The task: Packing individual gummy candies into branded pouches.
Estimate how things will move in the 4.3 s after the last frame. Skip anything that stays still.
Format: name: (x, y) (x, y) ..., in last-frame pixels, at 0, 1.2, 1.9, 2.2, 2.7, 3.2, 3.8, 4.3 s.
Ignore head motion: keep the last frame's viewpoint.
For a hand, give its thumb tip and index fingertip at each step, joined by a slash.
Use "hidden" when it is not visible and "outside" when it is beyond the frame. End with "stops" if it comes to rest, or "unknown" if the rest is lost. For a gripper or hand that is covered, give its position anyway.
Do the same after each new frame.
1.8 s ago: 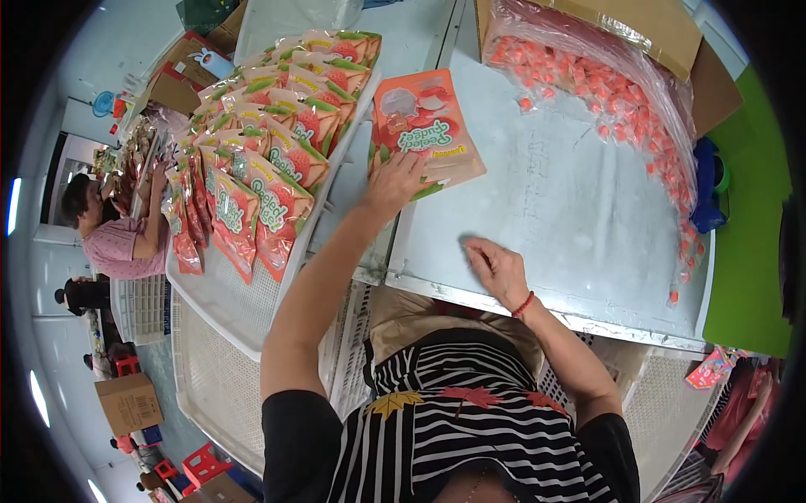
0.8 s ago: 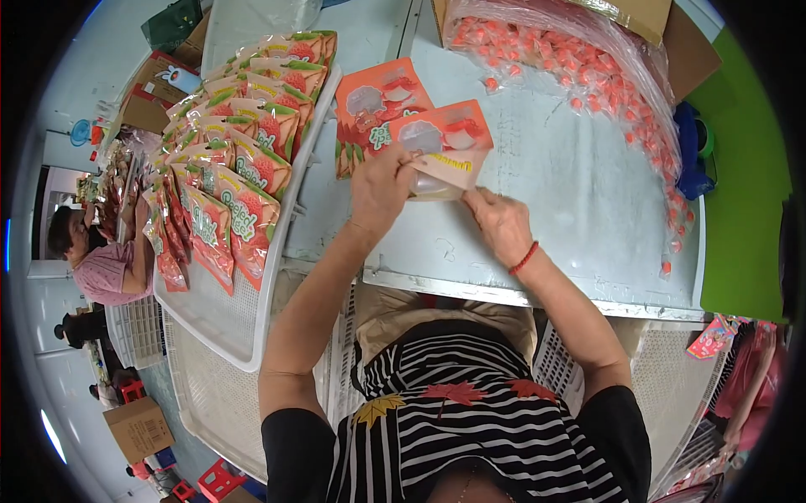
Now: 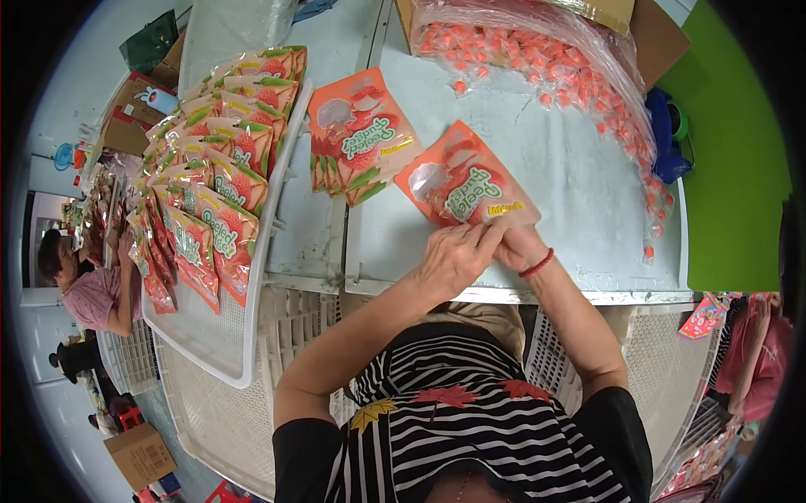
orange Peeled Fudge pouch: (466, 186) (386, 238) (372, 227) (371, 223) (373, 249) (375, 255) (367, 265) (366, 268)
bunch of wrapped red gummies: hidden hidden (532, 63) (547, 82) (543, 140) (534, 205) (529, 209) (448, 221)
left hand: (489, 246)/(503, 218) (429, 224)/(418, 178) (406, 219)/(387, 173) (404, 209)/(385, 166) (399, 232)/(382, 187) (405, 243)/(387, 195) (396, 250)/(371, 203) (397, 253)/(376, 208)
right hand: (481, 206)/(465, 196) (502, 141)/(508, 122) (518, 52)/(533, 41) (531, 91)/(531, 68) (532, 147)/(543, 113) (603, 165)/(580, 157) (567, 182)/(545, 171) (521, 146)/(521, 135)

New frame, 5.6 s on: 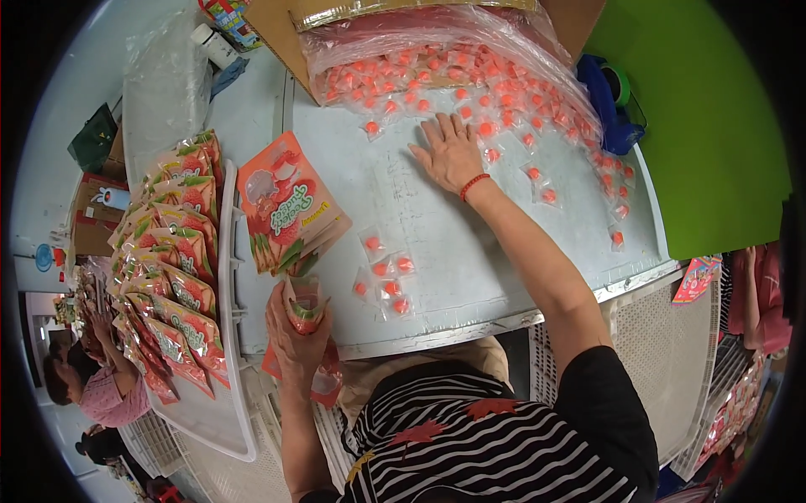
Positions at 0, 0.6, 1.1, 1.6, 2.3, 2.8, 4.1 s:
bunch of wrapped red gummies: (451, 141) (432, 179) (413, 197) (373, 228) stops
bunch of wrapped red gummies: hidden hidden hidden (478, 120) (468, 171) (476, 174) (459, 178)
right hand: (413, 151)/(424, 125) (482, 177)/(478, 163) (397, 207)/(395, 173) (445, 131)/(448, 110) (531, 206)/(534, 190) (513, 158)/(501, 156) (452, 116)/(433, 129)

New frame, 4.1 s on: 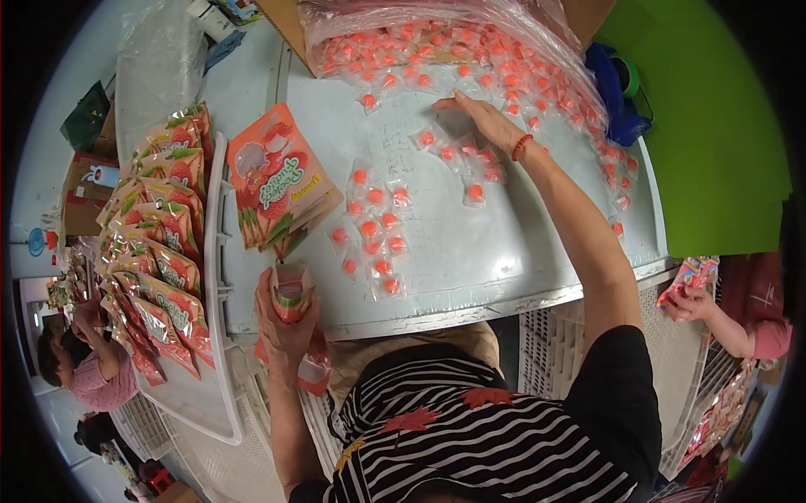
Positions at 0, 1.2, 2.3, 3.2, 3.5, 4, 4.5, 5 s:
orange Peeled Fudge pouch: (292, 317) (288, 327) (329, 269) (311, 259) (289, 283) (310, 270) (316, 263) (323, 268)
bunch of wrapped red gummies: (377, 258) (377, 258) (362, 245) hidden hidden hidden hidden hidden
bunch of wrapped red gummies: (463, 157) (461, 187) (367, 199) (369, 235) (373, 217) (374, 194) (367, 202) (342, 206)
left hand: (314, 299)/(270, 267) (307, 310)/(265, 281) (377, 253)/(319, 205) (344, 247)/(273, 211) (319, 264)/(252, 235) (355, 257)/(308, 215) (365, 267)/(332, 216) (370, 254)/(313, 209)
right hand: (461, 94)/(439, 107) (454, 218)/(447, 170) (363, 163)/(354, 180) (368, 224)/(364, 192) (366, 272)/(357, 230) (370, 194)/(376, 193) (370, 238)/(386, 228) (321, 165)/(327, 177)

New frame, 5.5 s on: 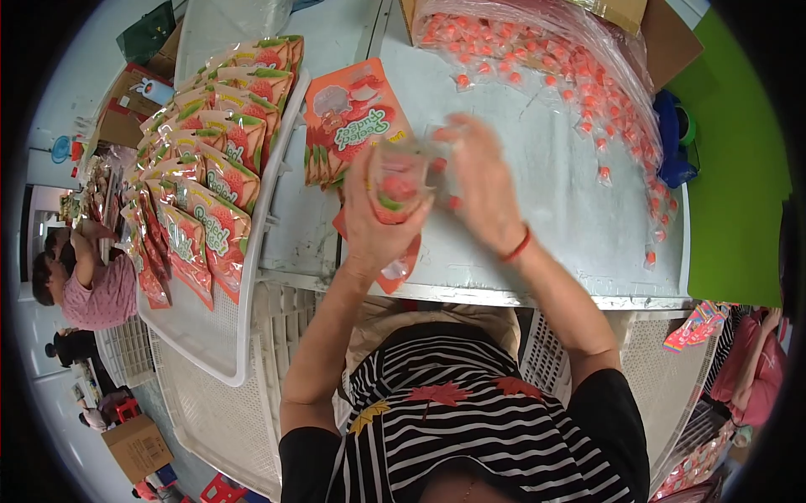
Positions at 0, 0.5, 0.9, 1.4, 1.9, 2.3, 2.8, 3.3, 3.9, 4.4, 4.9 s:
orange Peeled Fudge pouch: (390, 207) (335, 224) (343, 223) (387, 205) (393, 205) (399, 207) (395, 211) (400, 189) (413, 197) (401, 205) (414, 202)
bunch of wrapped red gummies: (446, 170) (432, 166) (467, 187) (475, 174) (453, 181) (453, 141) (447, 171) hidden hidden hidden hidden
left hand: (423, 202)/(369, 148) (368, 214)/(300, 176) (377, 217)/(313, 175) (431, 212)/(378, 153) (443, 222)/(419, 157) (449, 216)/(411, 153) (448, 212)/(401, 154) (473, 189)/(388, 123) (394, 136)/(407, 144) (400, 147)/(410, 151) (373, 148)/(390, 145)
right hand: (449, 151)/(444, 140) (411, 179)/(429, 143) (442, 179)/(450, 154) (461, 167)/(469, 161) (451, 192)/(458, 183) (462, 126)/(457, 136) (443, 162)/(448, 162) (409, 163)/(420, 150) (449, 197)/(475, 172) (459, 214)/(458, 182) (467, 189)/(478, 158)

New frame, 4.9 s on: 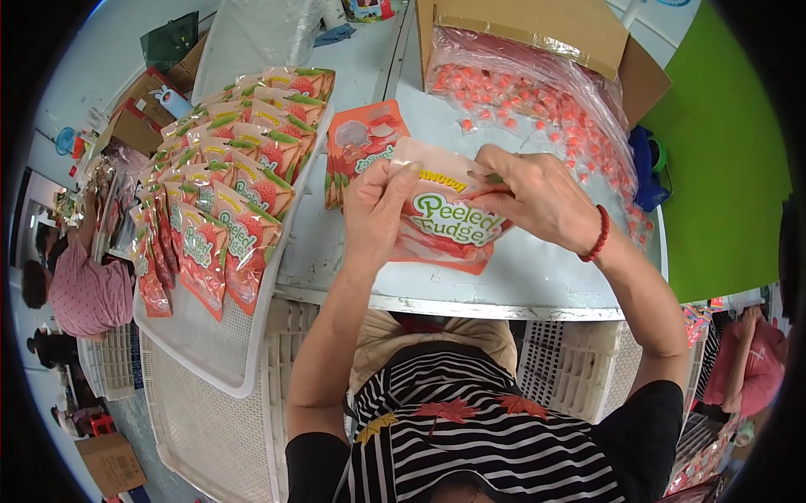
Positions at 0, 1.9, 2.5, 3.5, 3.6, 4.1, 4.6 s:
orange Peeled Fudge pouch: (447, 209) (219, 283) (225, 276) stops
orange Peeled Fudge pouch: (370, 147) (370, 147) (378, 155) (378, 145) (368, 160) (450, 193) (444, 207)
left hand: (410, 169)/(420, 169) (229, 272)/(209, 261) (383, 201)/(386, 183) (400, 189)/(385, 189) (394, 178)/(387, 176) (463, 234)/(477, 213) (492, 256)/(505, 228)
right hand: (481, 205)/(489, 182) (303, 282)/(293, 259) (435, 291)/(433, 284) (458, 208)/(458, 205) (461, 217)/(462, 210) (469, 235)/(458, 242) (495, 219)/(476, 212)

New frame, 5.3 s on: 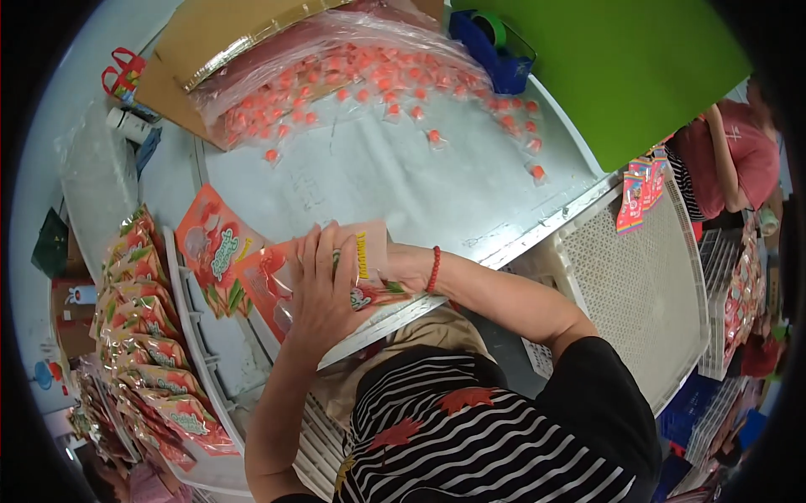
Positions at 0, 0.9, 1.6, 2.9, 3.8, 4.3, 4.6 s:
orange Peeled Fudge pouch: (317, 274) (312, 312) (293, 341) (258, 339) (263, 336) (268, 337) (263, 344)
bunch of wrapped red gummies: (516, 130) (475, 142) (415, 189) (315, 264) stops
bunch of wrapped red gummies: hidden hidden hidden (405, 111) (402, 163) (383, 222) (349, 243)
left hand: (382, 299)/(352, 242) (341, 314)/(299, 279) (324, 339)/(275, 313) (293, 337)/(233, 319) (294, 336)/(237, 315) (300, 337)/(242, 317) (299, 338)/(239, 322)
right hand: (341, 259)/(333, 263) (453, 148)/(461, 133) (418, 232)/(418, 167) (390, 132)/(392, 109) (407, 142)/(401, 125) (360, 230)/(353, 207) (339, 220)/(334, 200)

